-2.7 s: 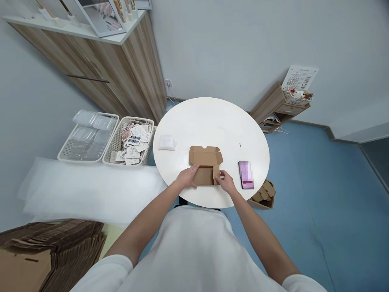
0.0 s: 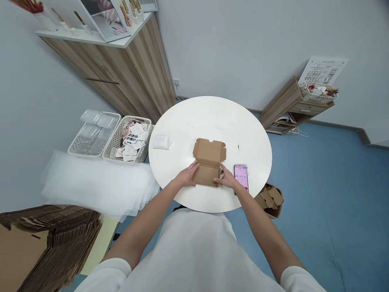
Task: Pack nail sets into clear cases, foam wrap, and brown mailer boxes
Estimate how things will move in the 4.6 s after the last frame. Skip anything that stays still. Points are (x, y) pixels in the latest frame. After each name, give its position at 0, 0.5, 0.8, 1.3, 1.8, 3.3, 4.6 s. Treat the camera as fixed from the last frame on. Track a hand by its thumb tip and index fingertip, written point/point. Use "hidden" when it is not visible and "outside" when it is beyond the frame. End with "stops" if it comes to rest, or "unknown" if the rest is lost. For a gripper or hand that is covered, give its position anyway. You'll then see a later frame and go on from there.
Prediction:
white foam-wrapped nail case: (161, 142) (161, 142) (161, 142) (158, 140) (158, 140) (201, 175) (201, 175)
left hand: (196, 187)/(200, 164) (195, 187)/(191, 163) (166, 163)/(159, 157) (156, 143)/(153, 140) (162, 148)/(162, 144) (192, 156)/(190, 154) (194, 165)/(198, 158)
right hand: (215, 181)/(220, 164) (218, 179)/(223, 164) (207, 164)/(208, 157) (168, 145)/(174, 144) (170, 147)/(174, 145) (226, 159)/(227, 158) (222, 167)/(222, 160)

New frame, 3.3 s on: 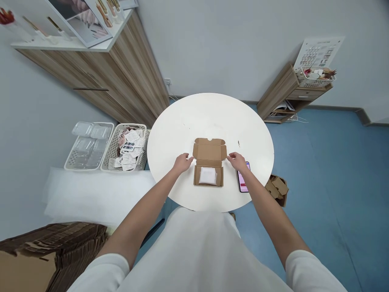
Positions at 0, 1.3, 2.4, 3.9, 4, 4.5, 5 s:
brown cardboard mailer box: (209, 163) (210, 169) (208, 177) stops
left hand: (193, 158)/(190, 156) (196, 167)/(199, 160) (190, 183)/(186, 175) (190, 175)/(190, 165) (190, 175)/(190, 166) (193, 175)/(193, 164) (193, 183)/(195, 164)
right hand: (228, 157)/(229, 156) (224, 166)/(224, 158) (223, 176)/(220, 167) stops

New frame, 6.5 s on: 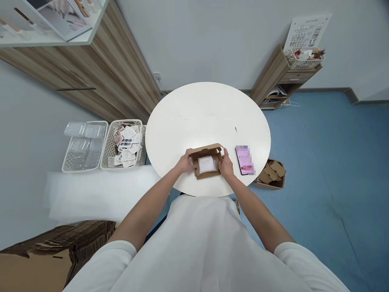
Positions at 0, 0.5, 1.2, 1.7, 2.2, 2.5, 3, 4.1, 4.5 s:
right hand: (221, 161)/(224, 149) (221, 160)/(221, 151) (222, 158)/(223, 148) (223, 158)/(219, 149) (222, 157)/(217, 150) stops

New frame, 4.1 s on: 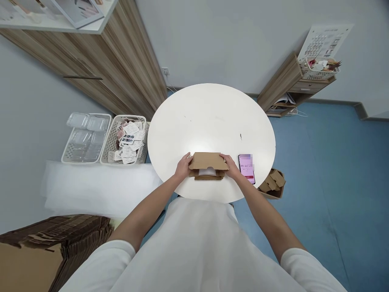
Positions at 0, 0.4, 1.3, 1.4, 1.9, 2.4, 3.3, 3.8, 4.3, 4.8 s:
brown cardboard mailer box: (208, 165) (207, 164) (207, 169) (207, 169) (210, 174) (209, 168) stops
left hand: (192, 166)/(195, 158) (193, 166)/(194, 158) (199, 181)/(191, 157) (198, 181)/(193, 158) (199, 178)/(196, 160) (200, 170)/(196, 161) stops
right hand: (223, 168)/(219, 155) (222, 168)/(219, 154) (217, 187)/(224, 159) (217, 186)/(223, 160) (222, 180)/(220, 165) (225, 166)/(223, 161) (226, 166)/(222, 164) (226, 166)/(224, 162) (227, 161)/(223, 157) (225, 164)/(224, 160)

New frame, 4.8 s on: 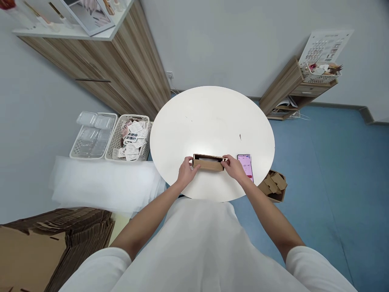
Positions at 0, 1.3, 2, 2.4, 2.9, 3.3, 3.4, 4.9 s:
brown cardboard mailer box: (208, 163) (210, 163) (208, 165) (208, 165) (208, 165) (208, 166) (208, 166) (202, 172)
left hand: (199, 166)/(194, 159) (199, 165)/(195, 159) (197, 166)/(197, 157) (197, 165)/(198, 156) (196, 165)/(198, 156) (197, 165)/(198, 156) (196, 165)/(197, 154) (201, 178)/(197, 178)
right hand: (223, 162)/(222, 158) (224, 166)/(221, 159) (223, 169)/(220, 160) (222, 169)/(220, 160) (219, 172)/(219, 160) (221, 168)/(218, 161) (220, 169)/(218, 161) (224, 176)/(225, 175)

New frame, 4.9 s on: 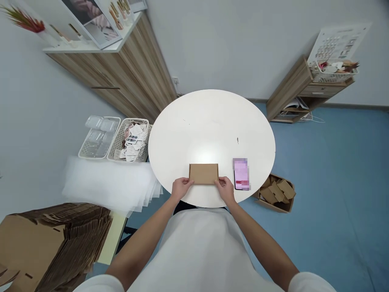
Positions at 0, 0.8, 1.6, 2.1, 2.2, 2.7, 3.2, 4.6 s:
brown cardboard mailer box: (204, 174) (213, 174) (211, 169) (244, 180) (255, 184) (283, 191) (283, 191) hidden
left hand: (193, 180)/(190, 181) (192, 178)/(192, 173) (187, 179)/(189, 169) (261, 189)/(257, 170) (284, 195)/(280, 176) (317, 204)/(315, 188) (209, 176)/(208, 166) (121, 148)/(120, 145)
right hand: (216, 179)/(218, 178) (212, 182)/(217, 172) (211, 183)/(215, 176) (281, 204)/(293, 197) (301, 211)/(314, 207) (332, 227)/(346, 226) (253, 187)/(253, 179) (135, 149)/(136, 143)

